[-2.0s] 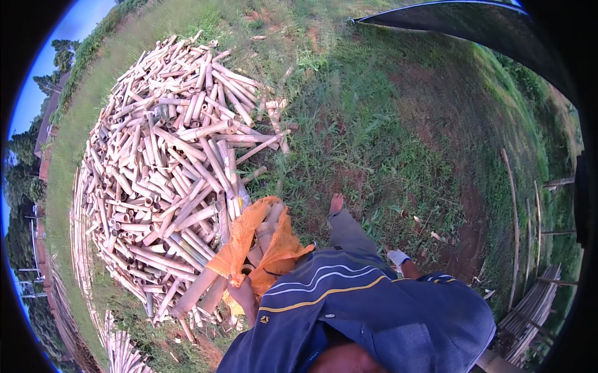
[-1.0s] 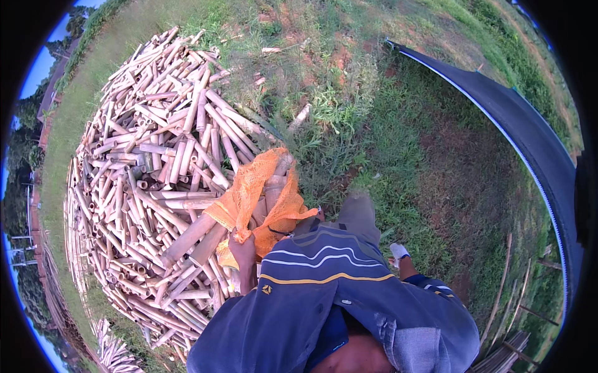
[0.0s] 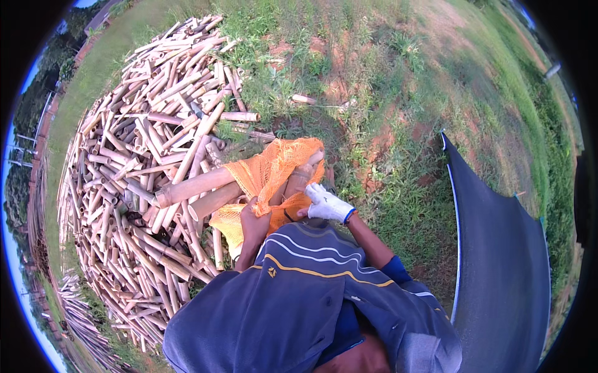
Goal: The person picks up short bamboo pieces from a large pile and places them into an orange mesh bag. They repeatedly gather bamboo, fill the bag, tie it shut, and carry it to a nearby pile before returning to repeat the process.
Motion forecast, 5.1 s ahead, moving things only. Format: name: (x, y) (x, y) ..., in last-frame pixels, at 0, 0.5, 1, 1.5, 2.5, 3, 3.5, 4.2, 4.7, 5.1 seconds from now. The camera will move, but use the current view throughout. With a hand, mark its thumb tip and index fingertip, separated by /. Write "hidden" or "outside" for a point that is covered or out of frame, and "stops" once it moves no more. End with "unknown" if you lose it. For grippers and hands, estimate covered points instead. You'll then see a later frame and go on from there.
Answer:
orange mesh bag: (273, 182) (285, 88) (280, 28) (254, 7) outside outside outside (247, 4) (279, 12) (326, 15)
bundle of cut bamboo pieces: (243, 185) (259, 90) (261, 31) (235, 9) hidden hidden hidden hidden hidden hidden
left hand: (270, 210)/(266, 199) (282, 104)/(277, 100) (278, 35)/(275, 33) (256, 6)/(255, 4) outside (258, 21)/(256, 27) (313, 24)/(313, 27) (270, 4)/(266, 14) (335, 5)/(342, 11) outside
right hand: (299, 214)/(302, 190) (301, 116)/(299, 105) (300, 43)/(295, 40) (276, 17)/(275, 15) outside outside (221, 6)/(218, 9) (273, 6)/(270, 16) (267, 12)/(267, 19) (266, 48)/(264, 52)

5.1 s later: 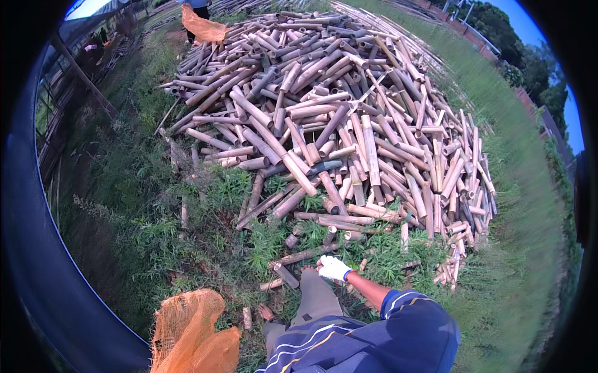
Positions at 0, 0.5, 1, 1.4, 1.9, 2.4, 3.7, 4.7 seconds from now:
orange mesh bag: (192, 336) (205, 357) (233, 358) (230, 350) (238, 335) (239, 337) (172, 319) (95, 224)
short pale bamboo piece: (248, 318) (248, 318) (250, 315) (252, 318) (244, 313) (234, 306) hidden hidden
short gray bamboo piece: (286, 275) (286, 275) (290, 276) (292, 272) (298, 286) (276, 303) hidden hidden
left hand: (100, 370)/(87, 366) (227, 336)/(219, 333) (255, 319)/(243, 315) (254, 319)/(243, 317) (257, 315)/(246, 308) (241, 307)/(232, 302) (139, 289)/(148, 289) (83, 196)/(91, 197)
right hand: (318, 271)/(320, 266) (296, 299)/(302, 292) (284, 268)/(286, 261) (287, 282)/(287, 273) (294, 300)/(294, 292) (288, 300)/(289, 293) (345, 200)/(341, 197) (109, 212)/(115, 207)

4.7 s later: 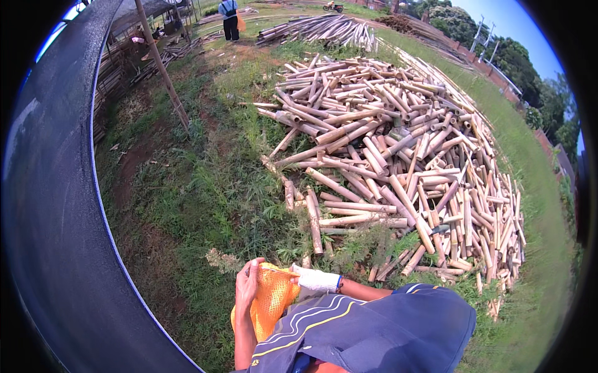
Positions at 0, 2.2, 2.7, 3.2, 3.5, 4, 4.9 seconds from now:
orange mesh bag: (269, 298) (204, 96) (202, 75) (205, 57) (196, 47) (193, 39) (208, 31)
right hand: (291, 281)/(288, 272) (221, 81)/(221, 80) (213, 64)/(212, 65) (216, 49)/(216, 50) (204, 42)/(203, 44) (205, 35)/(204, 35) (215, 25)/(216, 25)

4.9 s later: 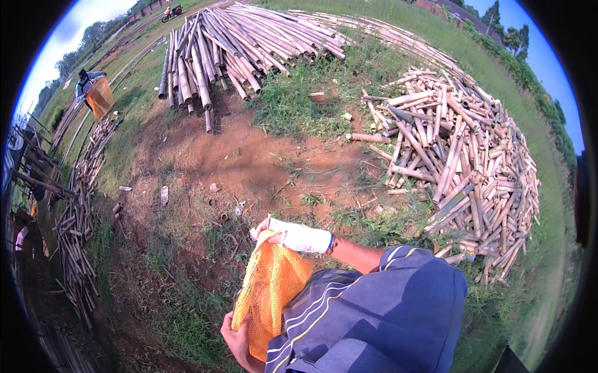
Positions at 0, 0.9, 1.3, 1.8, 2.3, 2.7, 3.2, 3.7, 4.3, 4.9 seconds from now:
orange mesh bag: (269, 289) (126, 259) (94, 251) (90, 260) (85, 292) (75, 284) (66, 273) (60, 247) (63, 203) (74, 172)
left hand: (249, 315)/(242, 311) (129, 288)/(132, 282) (97, 276)/(100, 280) (97, 284)/(100, 286) (84, 310)/(83, 311) (76, 305)/(74, 303) (63, 291)/(63, 292) (55, 249)/(55, 246) (51, 185)/(50, 185) (64, 158)/(65, 157)
right hand: (266, 244)/(256, 238) (118, 211)/(120, 210) (85, 208)/(85, 208) (80, 221)/(80, 221) (82, 266)/(87, 265) (72, 257)/(74, 257) (68, 242)/(69, 241) (69, 211)/(70, 209) (81, 175)/(85, 177) (97, 139)/(98, 141)

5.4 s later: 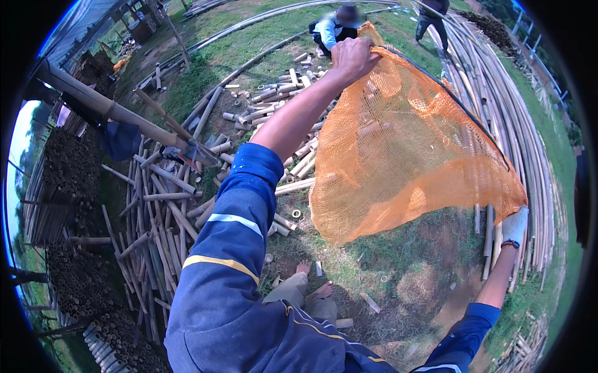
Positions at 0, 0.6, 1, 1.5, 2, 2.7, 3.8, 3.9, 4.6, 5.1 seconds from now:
orange mesh bag: (402, 154) (401, 232) (353, 257) (325, 262) (327, 256) (334, 240) stops
long curved bamboo piece: hidden hidden hidden (272, 218) (272, 218) (272, 218) (265, 220) (266, 219) (233, 221) (305, 211)
left hand: (380, 55)/(369, 50) (316, 176)/(316, 166) (288, 232)/(292, 227) (277, 243)/(277, 242) (327, 217)/(323, 207) (318, 219)/(322, 212) (262, 212)/(246, 205) (261, 212)/(245, 206) (239, 207)/(241, 207) (310, 217)/(308, 206)
right hand: (514, 203)/(510, 192) (475, 318)/(479, 309) (380, 315)/(389, 311) (343, 312)/(347, 311) (365, 239)/(377, 235) (380, 255)/(383, 260) (406, 254)/(413, 251) (400, 250)/(408, 247) (412, 304)/(409, 305) (353, 241)/(361, 234)

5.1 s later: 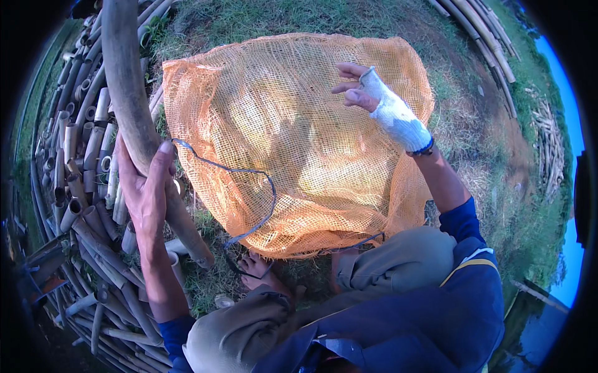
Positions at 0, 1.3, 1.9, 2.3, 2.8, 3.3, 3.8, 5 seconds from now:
long curved bamboo piece: (145, 149) (364, 109) (265, 95) (272, 101) (288, 106) (288, 106) (288, 106) hidden
pair of long bamboo pieces: (156, 103) (156, 103) (130, 151) (99, 122) (329, 118) (321, 131) (338, 123) (338, 123)
long thick bamboo piece: (106, 259) (106, 259) (106, 259) (106, 259) (106, 259) (106, 259) (106, 259) (224, 193)
left hand: (163, 150)/(144, 129) (113, 261)/(101, 264) (138, 181)/(122, 170) (117, 186)/(96, 179) (279, 152)/(274, 118) (217, 136)/(214, 130) (129, 255)/(119, 263) (350, 125)/(354, 109)
right hand: (350, 94)/(343, 69) (371, 139)/(381, 123) (345, 99)/(342, 81) (351, 105)/(358, 83) (417, 143)/(415, 148) (440, 136)/(442, 134) (419, 86)/(423, 75) (406, 77)/(397, 64)

